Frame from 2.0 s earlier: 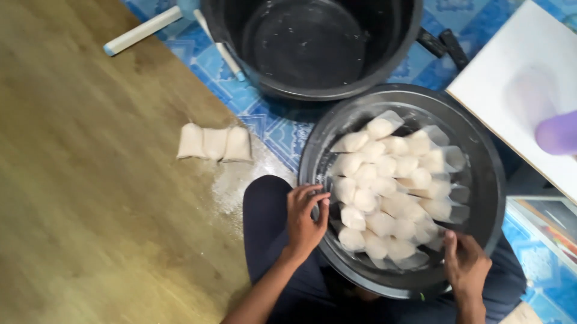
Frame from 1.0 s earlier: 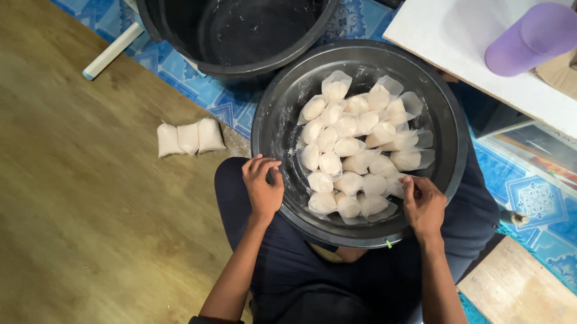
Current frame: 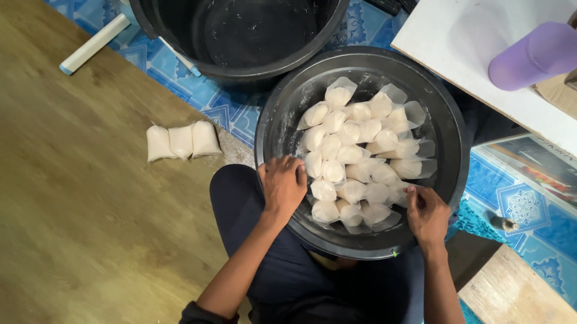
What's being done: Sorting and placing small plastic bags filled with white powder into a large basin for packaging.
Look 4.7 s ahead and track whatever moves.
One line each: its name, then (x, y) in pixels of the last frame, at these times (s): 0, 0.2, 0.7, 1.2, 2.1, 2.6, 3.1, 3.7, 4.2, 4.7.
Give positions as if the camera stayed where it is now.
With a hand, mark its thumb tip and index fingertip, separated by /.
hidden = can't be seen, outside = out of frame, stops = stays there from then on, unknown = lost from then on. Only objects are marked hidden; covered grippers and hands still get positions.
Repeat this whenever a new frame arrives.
small clear plastic bag of white powder: (315, 114) (315, 114) (317, 109) (316, 109) (352, 163) (392, 215) (469, 214) (495, 212) (481, 230) (453, 226)
left hand: (301, 165)/(302, 167) (310, 144)/(307, 143) (312, 125)/(311, 120) (304, 118)/(307, 122) (326, 159)/(330, 164) (340, 193)/(351, 202) (458, 211)/(454, 160) (468, 190)/(457, 184) (458, 201)/(461, 196) (438, 184)/(437, 179)
right hand: (412, 185)/(407, 193) (408, 184)/(406, 192) (409, 189)/(407, 191) (409, 190)/(407, 190) (354, 174)/(365, 130) (398, 199)/(409, 191) (469, 182)/(479, 175) (498, 195)/(509, 189) (483, 202)/(490, 195) (464, 212)/(479, 205)

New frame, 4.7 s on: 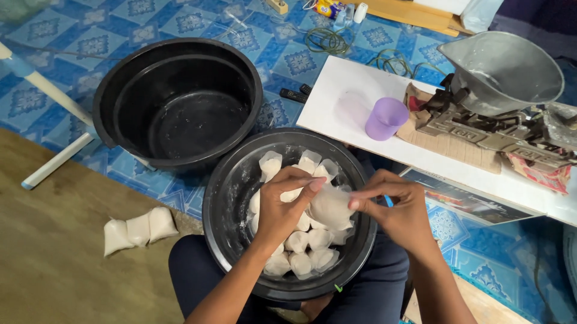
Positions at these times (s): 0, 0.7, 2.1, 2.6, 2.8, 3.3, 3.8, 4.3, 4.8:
small clear plastic bag of white powder: (332, 207) (332, 199) (333, 192) (329, 199) (336, 210) (339, 228) (338, 229) (339, 231) (333, 233)
left hand: (321, 185)/(322, 184) (314, 178)/(314, 180) (306, 224)/(308, 147) (351, 225)/(352, 196) (340, 235)/(345, 216) (340, 254)/(345, 231) (342, 254)/(340, 235) (342, 258)/(342, 238) (336, 258)/(347, 232)
right hand: (346, 203)/(352, 196) (335, 190)/(343, 183) (343, 182)/(349, 175) (347, 185)/(354, 170) (374, 189)/(366, 161) (356, 266)/(344, 215) (362, 240)/(380, 243) (367, 273)/(366, 237) (357, 242)/(378, 249)

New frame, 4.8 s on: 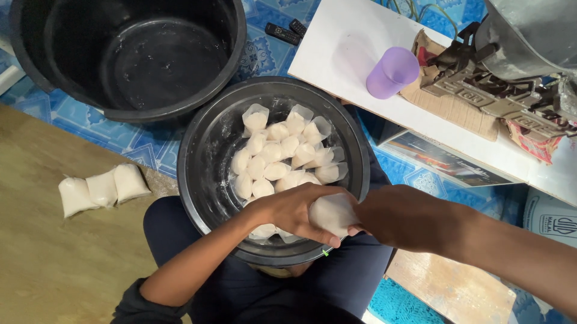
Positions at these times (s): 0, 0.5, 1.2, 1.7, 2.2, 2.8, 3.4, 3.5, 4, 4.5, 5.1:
small clear plastic bag of white powder: (333, 214) (339, 211) (336, 224) (340, 228) (334, 214) (340, 184) (343, 184) (344, 185) (339, 193) (337, 211) (330, 217)
left hand: (338, 247)/(350, 215) (358, 242)/(340, 226) (331, 249)/(322, 231) (332, 252)/(327, 234) (326, 245)/(364, 211) (361, 196)/(352, 165) (358, 202)/(352, 168) (359, 203)/(352, 169) (348, 216)/(348, 187) (337, 228)/(348, 200) (338, 234)/(346, 207)
right hand: (358, 223)/(381, 232) (376, 228)/(383, 235) (376, 245)/(379, 246) (385, 254)/(373, 240) (356, 237)/(385, 268) (323, 182)/(353, 215) (399, 158)/(384, 141) (381, 201)/(378, 136) (382, 189)/(376, 186) (362, 244)/(357, 191) (368, 213)/(376, 224)

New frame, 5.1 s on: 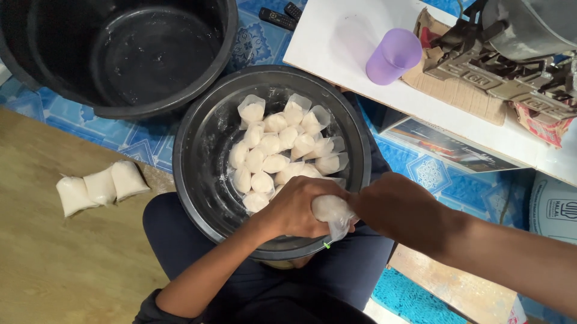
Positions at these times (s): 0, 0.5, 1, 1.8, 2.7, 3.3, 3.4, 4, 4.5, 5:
small clear plastic bag of white powder: (332, 212) (332, 215) (335, 219) (340, 210) (377, 181) (365, 191) (357, 194) (354, 188) (357, 211) (359, 219)
left hand: (340, 230)/(348, 202) (338, 232)/(347, 208) (334, 235)/(346, 212) (345, 226)/(357, 203) (387, 178)/(381, 177) (377, 181)/(370, 182) (374, 186)/(366, 186) (359, 238)/(379, 152) (378, 212)/(347, 215) (374, 220)/(345, 225)
right hand: (372, 207)/(380, 219) (370, 210)/(376, 220) (372, 224)/(384, 227) (377, 209)/(396, 226) (393, 189)/(411, 182) (354, 214)/(387, 184) (350, 208)/(389, 193) (358, 182)/(402, 196) (365, 197)/(417, 209) (370, 204)/(412, 220)

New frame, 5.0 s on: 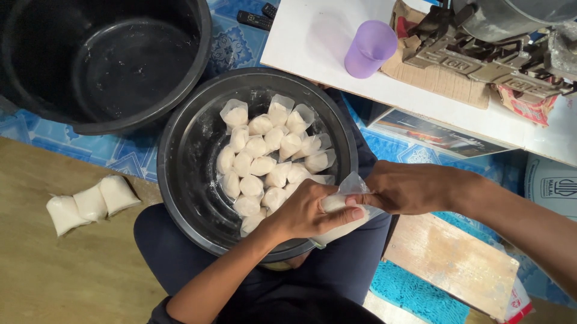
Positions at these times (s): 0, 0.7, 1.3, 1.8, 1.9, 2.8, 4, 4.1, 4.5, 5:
small clear plastic bag of white powder: (343, 212) (345, 218) (340, 206) (353, 189) (357, 185) (380, 177) (369, 177) (368, 177) (374, 176) (358, 181)
left hand: (357, 212)/(330, 219) (357, 216)/(339, 225) (353, 207)/(346, 206) (373, 191)/(363, 187) (375, 193)/(377, 173) (366, 172)/(367, 171) (347, 184)/(337, 165) (349, 186)/(338, 168) (348, 175)/(339, 177) (335, 182)/(330, 179)
right hand: (354, 197)/(398, 209) (358, 195)/(393, 213) (387, 185)/(377, 156) (368, 185)/(370, 178) (373, 182)/(372, 178) (389, 175)/(388, 168) (385, 177)/(387, 171) (388, 178)/(389, 172) (386, 187)/(389, 166) (357, 189)/(366, 159)

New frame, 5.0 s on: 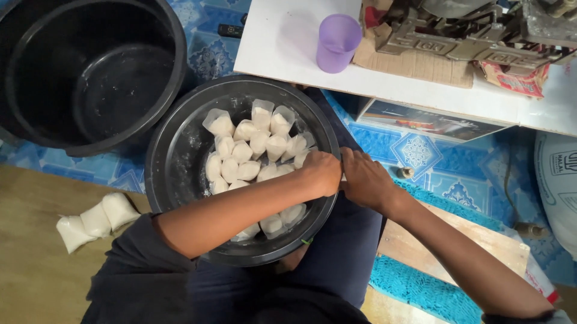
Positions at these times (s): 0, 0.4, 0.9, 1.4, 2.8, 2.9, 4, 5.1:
small clear plastic bag of white powder: (343, 177) (342, 182) (341, 188) (338, 193) (334, 195) (337, 193) hidden (334, 165)
left hand: (322, 180)/(318, 178) (324, 186)/(323, 180) (329, 184)/(320, 190) (321, 192)/(316, 197) (327, 184)/(318, 201) (325, 192)/(319, 199) (397, 207)/(396, 211) (318, 163)/(313, 178)
right hand: (336, 185)/(344, 154) (346, 188)/(352, 182) (355, 184)/(363, 193) (357, 189)/(360, 199) (352, 191)/(362, 205) (353, 192)/(361, 204) (360, 186)/(356, 196) (344, 155)/(355, 175)

